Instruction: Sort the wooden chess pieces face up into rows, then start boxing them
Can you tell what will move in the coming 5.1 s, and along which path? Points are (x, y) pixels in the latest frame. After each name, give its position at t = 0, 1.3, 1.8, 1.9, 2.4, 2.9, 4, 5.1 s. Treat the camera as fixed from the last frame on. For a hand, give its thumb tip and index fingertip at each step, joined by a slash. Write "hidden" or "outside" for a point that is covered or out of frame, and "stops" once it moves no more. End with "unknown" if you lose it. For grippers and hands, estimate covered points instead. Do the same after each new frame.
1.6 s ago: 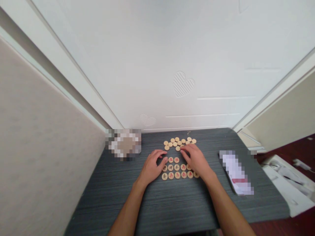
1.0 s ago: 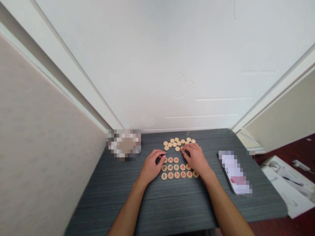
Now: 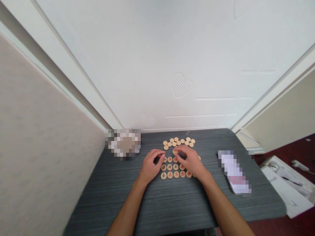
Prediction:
round wooden chess piece: (176, 153) (175, 172) (176, 183) (175, 183) (176, 182) (176, 184) (175, 184) (183, 158)
left hand: (163, 157)/(166, 154) (173, 175)/(175, 170) (174, 188)/(176, 182) (174, 188)/(176, 182) (174, 188)/(176, 181) (175, 188)/(177, 185) (175, 188)/(175, 184) (160, 160)/(161, 157)
right hand: (177, 155)/(174, 151) (178, 179)/(174, 173) (179, 190)/(175, 184) (178, 190)/(174, 184) (178, 191)/(174, 186) (178, 188)/(175, 184) (177, 192)/(174, 185) (184, 158)/(181, 158)

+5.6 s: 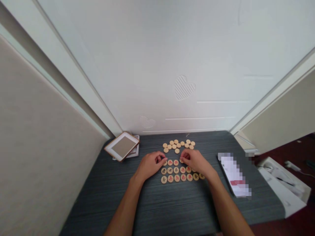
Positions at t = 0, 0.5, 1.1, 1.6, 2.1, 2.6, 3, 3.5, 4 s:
right hand: (182, 159)/(181, 160) (179, 162)/(178, 161) (178, 162)/(178, 161) (182, 159)/(181, 161) (182, 160)/(181, 162) (183, 160)/(181, 162) (182, 160)/(181, 161) (187, 152)/(184, 151) (200, 149)/(193, 144)

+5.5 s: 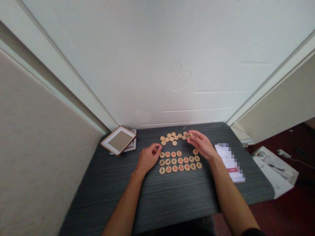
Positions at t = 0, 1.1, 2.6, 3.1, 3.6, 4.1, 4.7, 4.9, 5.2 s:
round wooden chess piece: (190, 135) (187, 144) (184, 153) stops
right hand: (191, 137)/(190, 133) (186, 140)/(183, 143) (184, 151)/(183, 152) (182, 150)/(182, 150) (181, 152)/(182, 150) (182, 151)/(183, 151) (190, 139)/(189, 139) (194, 137)/(192, 136) (189, 141)/(188, 140)

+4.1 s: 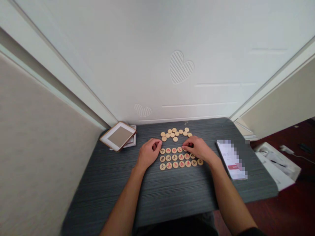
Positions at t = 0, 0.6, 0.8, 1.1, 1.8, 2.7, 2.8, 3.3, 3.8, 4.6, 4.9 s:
round wooden chess piece: (190, 134) (190, 134) (190, 134) (190, 135) (190, 132) (181, 175) (180, 177) (176, 180) (192, 167) (192, 147) (192, 147)
left hand: (161, 144)/(162, 144) (160, 143)/(162, 143) (159, 143)/(163, 140) (159, 143)/(163, 141) (158, 140)/(160, 139) (177, 179)/(179, 175) (177, 181)/(179, 177) (179, 183)/(180, 181) (177, 181)/(179, 178) stops
right hand: (183, 147)/(183, 148) (192, 135)/(190, 135) (195, 133)/(194, 132) (190, 138)/(190, 136) (192, 133)/(188, 130) (181, 182)/(182, 172) (180, 184)/(180, 175) (179, 188)/(175, 180) (193, 173)/(190, 163) (193, 150)/(192, 146) (192, 150)/(192, 148)

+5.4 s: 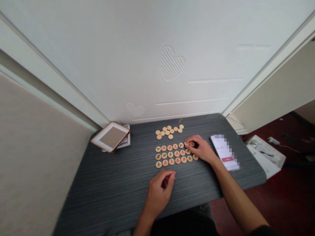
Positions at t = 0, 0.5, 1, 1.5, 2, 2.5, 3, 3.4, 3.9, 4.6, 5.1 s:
round wooden chess piece: (159, 137) (159, 137) (159, 137) (159, 137) (159, 136) (158, 137) (152, 134) (150, 131) (153, 134) (155, 136) (158, 141)
left hand: (174, 176)/(176, 175) (174, 177)/(176, 176) (176, 178)/(178, 177) (163, 126)/(164, 125) (159, 137)/(159, 134) (159, 139)/(158, 137) (154, 136)/(152, 132) (152, 133)/(151, 129) (154, 133)/(154, 132) (155, 137)/(156, 134) (159, 141)/(159, 140)
right hand: (188, 146)/(187, 144) (187, 146)/(187, 146) (188, 145)/(186, 145) (193, 142)/(190, 141) stops

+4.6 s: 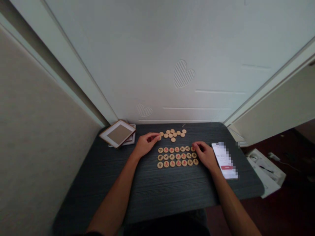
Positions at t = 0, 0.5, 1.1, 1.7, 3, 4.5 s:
round wooden chess piece: (159, 138) (161, 143) stops
round wooden chess piece: (184, 131) (184, 131) (184, 131) (184, 131) (192, 133) (191, 134)
left hand: (160, 138)/(160, 136) (163, 142)/(163, 142) (162, 140)/(162, 140) stops
right hand: (195, 145)/(193, 145) (195, 145)/(193, 145) (195, 145)/(193, 145) (189, 134)/(182, 130) (193, 134)/(191, 131) (190, 137)/(190, 131)

